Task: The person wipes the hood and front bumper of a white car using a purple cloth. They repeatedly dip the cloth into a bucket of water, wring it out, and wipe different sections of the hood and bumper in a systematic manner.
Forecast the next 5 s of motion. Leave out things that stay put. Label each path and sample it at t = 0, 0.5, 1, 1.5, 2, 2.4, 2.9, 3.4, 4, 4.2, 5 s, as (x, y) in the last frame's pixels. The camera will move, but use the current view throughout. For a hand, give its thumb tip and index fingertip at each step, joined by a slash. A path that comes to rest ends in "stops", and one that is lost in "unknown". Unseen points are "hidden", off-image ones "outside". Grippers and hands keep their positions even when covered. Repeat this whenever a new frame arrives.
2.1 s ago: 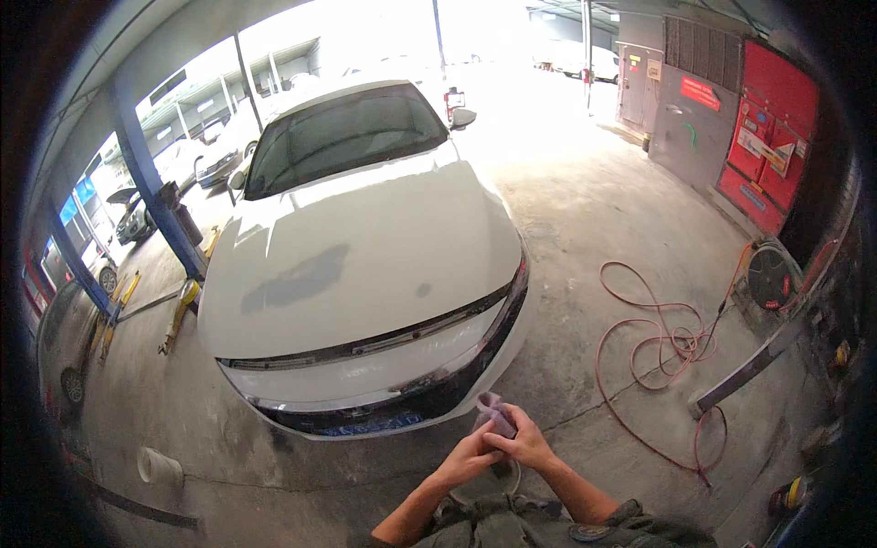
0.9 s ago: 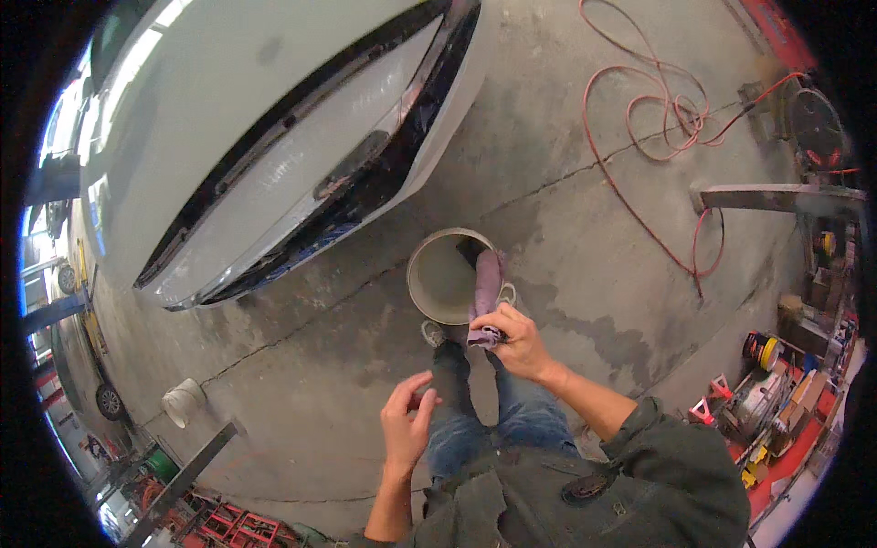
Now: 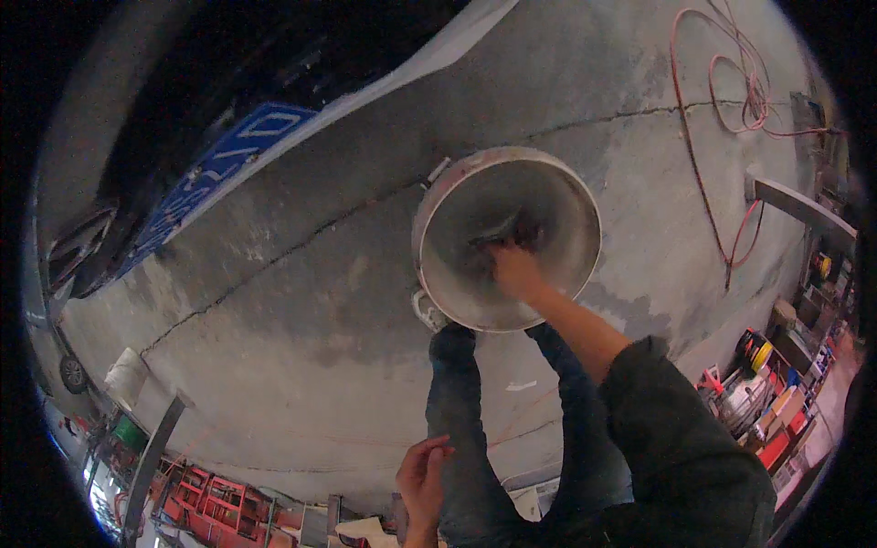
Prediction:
purple cloth: (507, 238) (495, 255) (515, 267) (507, 233) (518, 230) (554, 350) hidden hidden (575, 396) (597, 381) (667, 458)
left hand: (434, 449)/(438, 439) (458, 350)/(466, 340) (494, 250)/(491, 249) (503, 244)/(480, 237) (478, 306)/(466, 275) (517, 313)/(531, 270) (517, 309)/(513, 276) (484, 289)/(483, 276) (540, 326)/(552, 306) (559, 333)/(573, 301) (643, 507)/(715, 454)
right hand: (497, 269)/(485, 258) (488, 237)/(489, 229) (526, 264)/(520, 255) (516, 213)/(515, 217) (505, 243)/(508, 238) (580, 365)/(557, 379) unknown

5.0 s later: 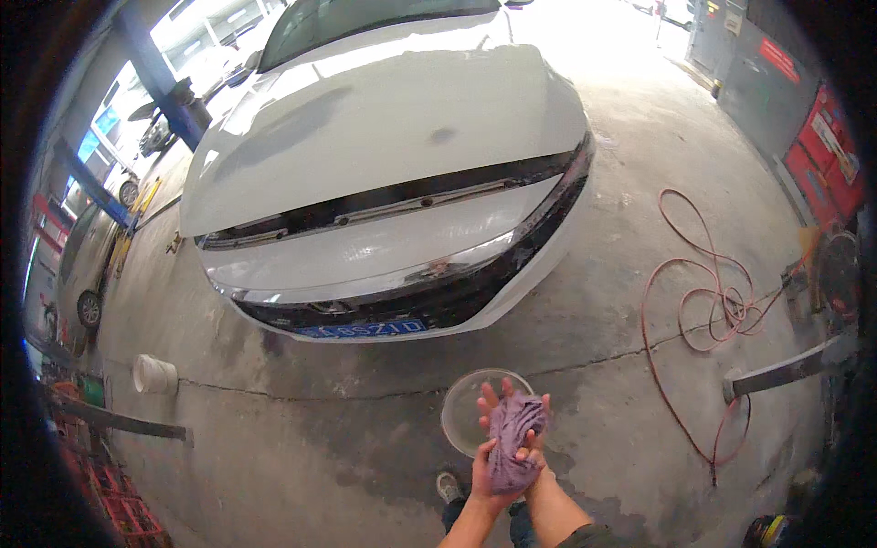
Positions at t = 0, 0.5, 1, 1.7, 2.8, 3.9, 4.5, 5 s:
purple cloth: (514, 438) (508, 412) (494, 416) (510, 417) (504, 409) (491, 439) (476, 433) (467, 430)
left hand: (495, 439)/(528, 425) (515, 446)/(498, 428) (499, 414)/(507, 416) (517, 419)/(534, 428) (513, 422)/(498, 410) (497, 440)/(512, 440) (496, 424)/(490, 418) (491, 444)/(477, 432)
right hand: (545, 397)/(509, 382) (497, 397)/(500, 386) (529, 369)/(511, 366) (501, 383)/(492, 380) (509, 379)/(496, 382) (461, 402)/(474, 404) (470, 412)/(471, 403) (470, 429)/(478, 403)

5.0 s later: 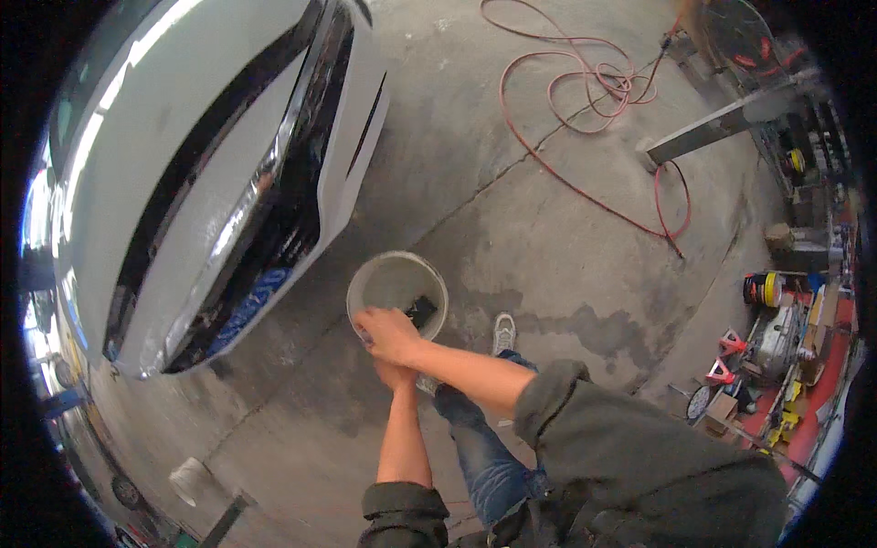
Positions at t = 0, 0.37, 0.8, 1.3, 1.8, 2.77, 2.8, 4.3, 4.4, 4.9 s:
purple cloth: (373, 342) (526, 251) (617, 145) outside outside outside outside outside (174, 7) outside
left hand: (409, 338)/(390, 334) (552, 279)/(516, 259) (579, 143)/(582, 148) outside outside unknown
right hand: (367, 345)/(358, 317) (521, 242)/(536, 225) (655, 115)/(612, 116) outside outside outside unknown

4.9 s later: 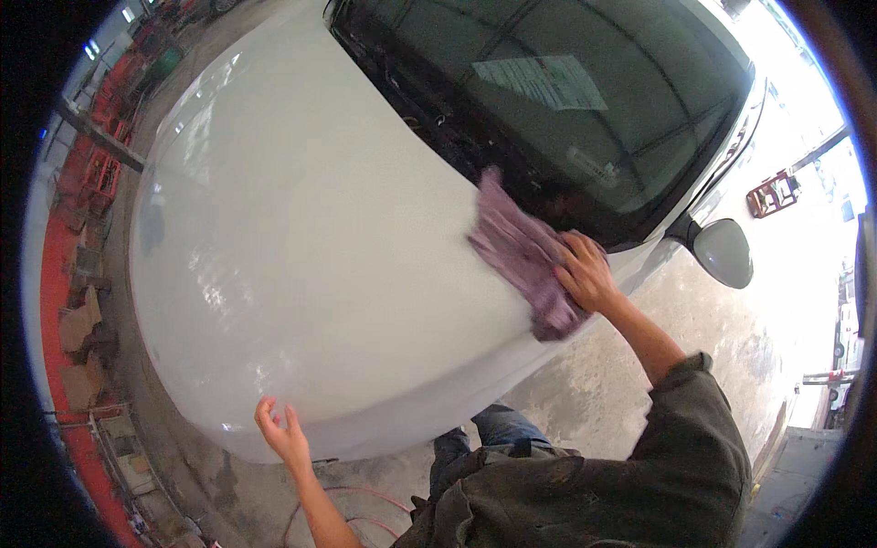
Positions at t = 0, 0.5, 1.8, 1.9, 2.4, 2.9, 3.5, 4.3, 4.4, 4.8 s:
purple cloth: (532, 260) (460, 227) (205, 186) (247, 114) (247, 108) (303, 76) (310, 277) (362, 318) (319, 341) (361, 364)
left hand: (286, 409)/(273, 400) (269, 387)/(259, 384) (273, 390)/(259, 383) (271, 389)/(256, 382) (280, 406)/(270, 399) (289, 411)/(276, 403) (292, 386)/(279, 381) (291, 367)/(279, 364) (285, 374)/(273, 366) (314, 437)/(294, 424)
right hand: (558, 270)/(553, 239) (437, 237)/(443, 194) (200, 186)/(200, 173) (245, 112)/(248, 98) (223, 130)/(224, 113) (291, 73)/(302, 58) (323, 296)/(300, 279) (334, 347)/(325, 312) (302, 390)/(290, 360) (388, 386)/(373, 359)

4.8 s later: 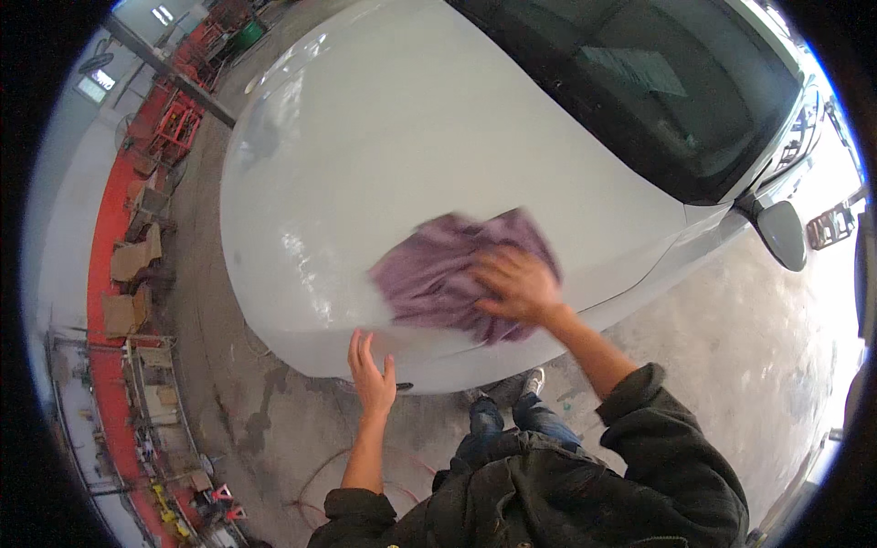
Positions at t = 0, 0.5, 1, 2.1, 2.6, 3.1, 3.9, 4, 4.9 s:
purple cloth: (463, 274) (655, 209) (634, 246) (375, 161) (258, 276) (272, 297) (301, 307) (290, 310) (535, 272)
left hand: (389, 355)/(371, 337) (413, 437)/(392, 420) (385, 455)/(366, 440) (322, 464)/(316, 459) (317, 485)/(315, 482) (305, 434)/(302, 428) (296, 443)/(297, 438) (292, 443)/(292, 437) (315, 389)/(317, 386)
right hand: (486, 301)/(477, 270) (674, 215)/(682, 199) (612, 252)/(635, 245) (349, 156)/(353, 131) (239, 304)/(237, 289) (278, 298)/(265, 284) (290, 341)/(277, 309) (275, 339)/(263, 319) (543, 284)/(555, 257)

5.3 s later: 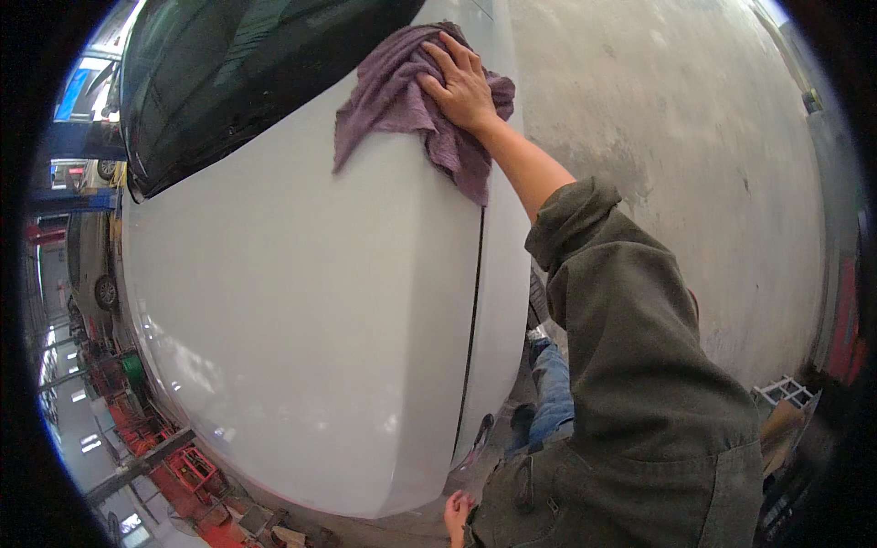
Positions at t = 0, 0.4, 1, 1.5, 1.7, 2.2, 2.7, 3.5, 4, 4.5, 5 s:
purple cloth: (422, 104) (448, 175) (441, 427) (435, 493) (433, 521) (443, 469) (411, 482) (393, 477) (365, 482) (254, 447) (341, 470)
left hand: (461, 496)/(458, 489) (458, 492)/(453, 485) (462, 520)/(457, 513) (462, 533)/(461, 528) outside/(430, 541) (444, 475)/(439, 464) (392, 489)/(396, 470) (408, 473)/(400, 472) (365, 474)/(359, 473) (247, 440)/(245, 436) (356, 472)/(345, 474)
right hand: (424, 75)/(429, 46) (452, 180)/(478, 160) (443, 433)/(460, 414) (430, 486)/(433, 477) (435, 531)/(439, 516) (475, 511)/(465, 490) (489, 457)/(488, 438) (436, 493)/(430, 481) (407, 486)/(406, 477) (370, 505)/(369, 496) (367, 506)/(365, 499)

